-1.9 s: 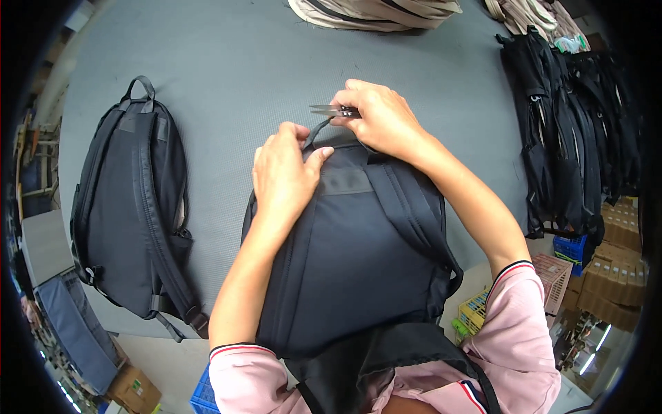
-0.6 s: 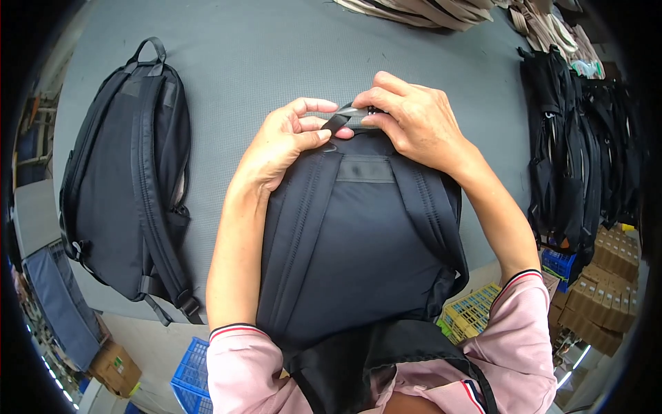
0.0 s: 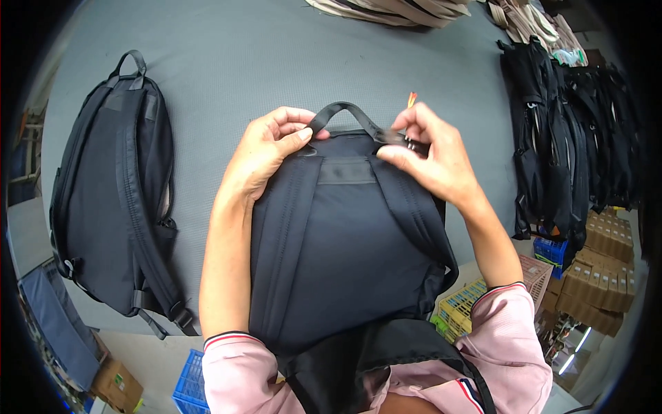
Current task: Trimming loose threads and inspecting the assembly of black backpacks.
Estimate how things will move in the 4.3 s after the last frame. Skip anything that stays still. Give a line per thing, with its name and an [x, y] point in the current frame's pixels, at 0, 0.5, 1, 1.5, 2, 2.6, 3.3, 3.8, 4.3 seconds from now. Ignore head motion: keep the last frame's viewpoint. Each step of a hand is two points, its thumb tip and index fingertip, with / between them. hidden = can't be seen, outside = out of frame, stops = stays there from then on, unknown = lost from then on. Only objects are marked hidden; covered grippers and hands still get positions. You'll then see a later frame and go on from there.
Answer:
black backpack: [346, 238] [350, 246] [350, 253] [361, 266] [364, 274] [362, 271] [363, 257] [342, 261] [354, 260]
thread snips with orange cord: [403, 141] [404, 130] [400, 161] [441, 193] [414, 195] [409, 189] [447, 195] [434, 222] [471, 276]
left hand: [316, 132]/[318, 119] [325, 126]/[315, 115] [367, 193]/[356, 143] [377, 194]/[362, 180] [378, 195]/[363, 182] [383, 192]/[360, 183] [309, 204]/[288, 168] [300, 244]/[266, 260] [285, 340]/[264, 333]
right hand: [382, 149]/[400, 129] [390, 139]/[403, 136] [393, 179]/[411, 161] [438, 200]/[451, 183] [418, 206]/[430, 189] [411, 200]/[426, 187] [425, 206]/[439, 179] [413, 230]/[425, 198] [452, 283]/[460, 268]

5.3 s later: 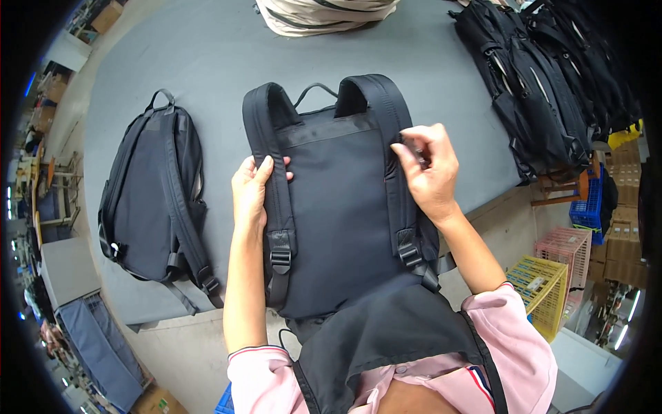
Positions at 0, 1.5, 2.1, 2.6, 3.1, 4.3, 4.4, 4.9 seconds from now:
black backpack: [339, 207] [364, 211] [365, 216] [363, 217] [364, 221] [366, 225] stops
thread snips with orange cord: [416, 151] [331, 256] [351, 264] [344, 268] [356, 267] [320, 241] [347, 229] [336, 279]
left hand: [272, 156]/[276, 157] [342, 295]/[330, 259] [345, 296]/[329, 261] [345, 301]/[330, 265] [272, 293]/[269, 270] [340, 299]/[327, 279] [330, 298]/[320, 273] [333, 307]/[323, 271]
right hand: [395, 146]/[405, 135] [344, 254]/[340, 252] [354, 272]/[353, 257] [349, 271]/[347, 261] [349, 272]/[350, 259] [315, 261]/[306, 250] [335, 250]/[330, 241] [346, 279]/[340, 270]

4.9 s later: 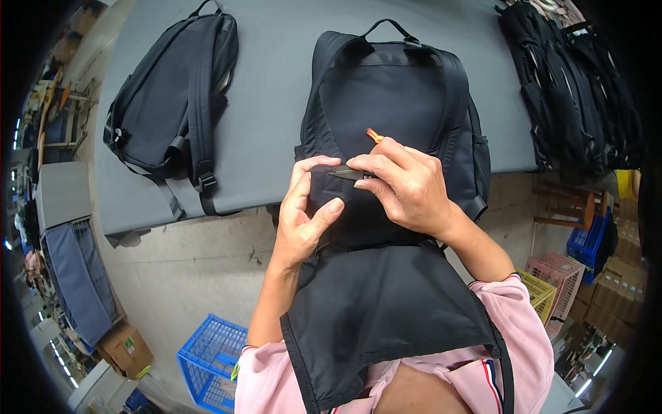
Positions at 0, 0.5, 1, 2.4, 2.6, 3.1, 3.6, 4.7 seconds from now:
black backpack: [391, 129] [389, 131] [369, 132] [363, 131] stops
thread snips with orange cord: [354, 174] [369, 160] [373, 183] [330, 164] [349, 179] [346, 200] [343, 196] [349, 189]
left hand: [345, 203]/[339, 167] [327, 186]/[320, 156] [246, 146]/[254, 145] [304, 219]/[326, 213] [311, 226]/[326, 214] [311, 208]/[326, 190] [304, 207]/[324, 206] [322, 211]/[317, 181]
right hand: [363, 179]/[361, 162] [368, 169]/[368, 151] [367, 183]/[349, 168] [315, 176]/[308, 172] [329, 189]/[329, 189] [324, 215]/[328, 200] [346, 205]/[344, 186] [332, 195]/[329, 165]

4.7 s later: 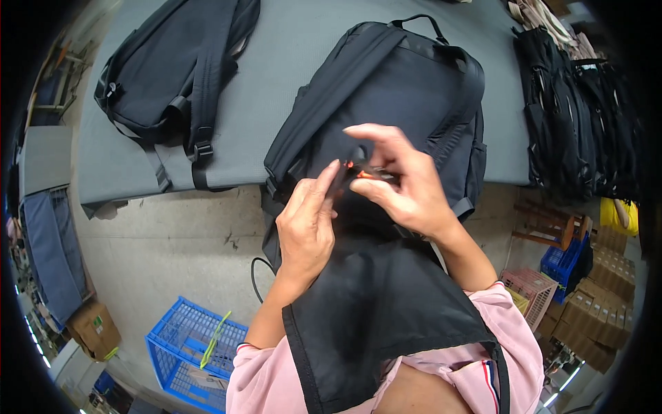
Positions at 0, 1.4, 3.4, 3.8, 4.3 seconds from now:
black backpack: [385, 119] [388, 125] [447, 162] [473, 164] [470, 156]
thread snips with orange cord: [374, 174] [365, 190] [404, 282] [439, 270] [486, 257]
left hand: [335, 194]/[335, 162] [328, 195]/[324, 162] [402, 218]/[413, 217] [460, 193]/[452, 191] [466, 190]/[456, 187]
right hand: [355, 178]/[356, 146] [370, 199]/[373, 180] [407, 263]/[419, 253] [453, 258]/[460, 244] [476, 259]/[494, 249]

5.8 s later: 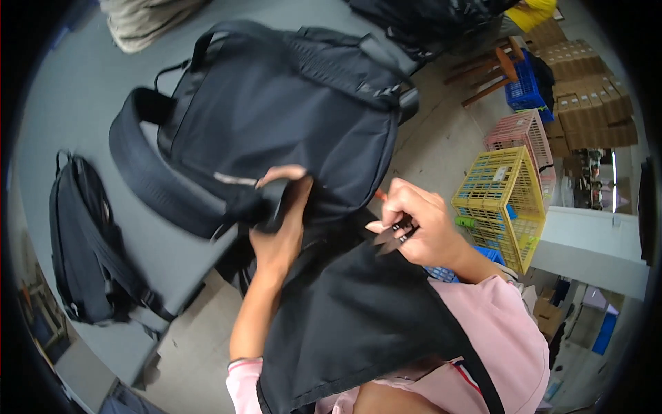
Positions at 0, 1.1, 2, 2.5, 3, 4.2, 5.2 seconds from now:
black backpack: [284, 124] [239, 155] [229, 164] [226, 165] [225, 166] [220, 170] [179, 217]
thread snips with orange cord: [395, 235] [343, 184] [330, 144] [327, 124] [328, 119] [323, 137] [300, 175]
left hand: [306, 181]/[304, 180] [284, 157]/[274, 128] [289, 114]/[277, 117] [292, 111]/[280, 115] [292, 111]/[280, 115] [262, 172]/[263, 159] [254, 194]/[243, 208]
right hand: [381, 218]/[391, 213] [329, 184]/[325, 169] [314, 154]/[319, 143] [334, 130]/[330, 111] [336, 127]/[331, 112] [328, 144]/[319, 125] [281, 178]/[276, 177]

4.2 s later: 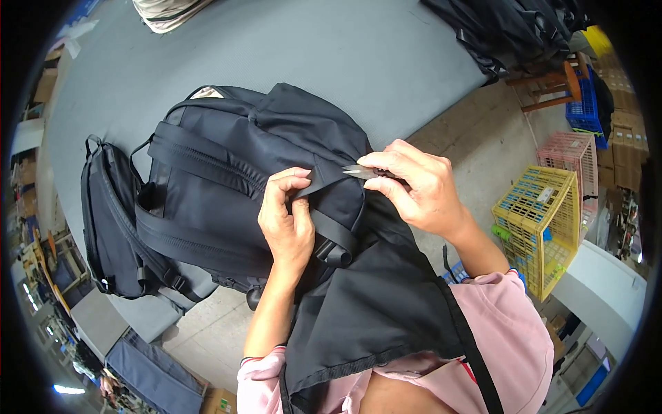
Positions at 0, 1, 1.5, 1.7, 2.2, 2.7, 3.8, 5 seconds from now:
black backpack: [253, 188] [209, 234] [208, 234] [208, 237] [199, 256] [210, 214] [235, 200] [238, 202]
thread snips with orange cord: [369, 173] [338, 214] [316, 152] [293, 174] [291, 154] [294, 211] [322, 212] [315, 223]
left hand: [299, 192]/[301, 182] [288, 227]/[276, 233] [286, 220]/[289, 219] [281, 209]/[286, 204] [310, 255]/[279, 255] [301, 246]/[271, 224] [305, 239]/[286, 217] [312, 248]/[293, 228]
right hand: [374, 180]/[368, 159] [318, 212]/[313, 210] [302, 164]/[295, 159] [273, 189]/[254, 167] [282, 177]/[268, 174] [284, 210]/[278, 208] [327, 222]/[323, 203] [331, 226]/[320, 214]

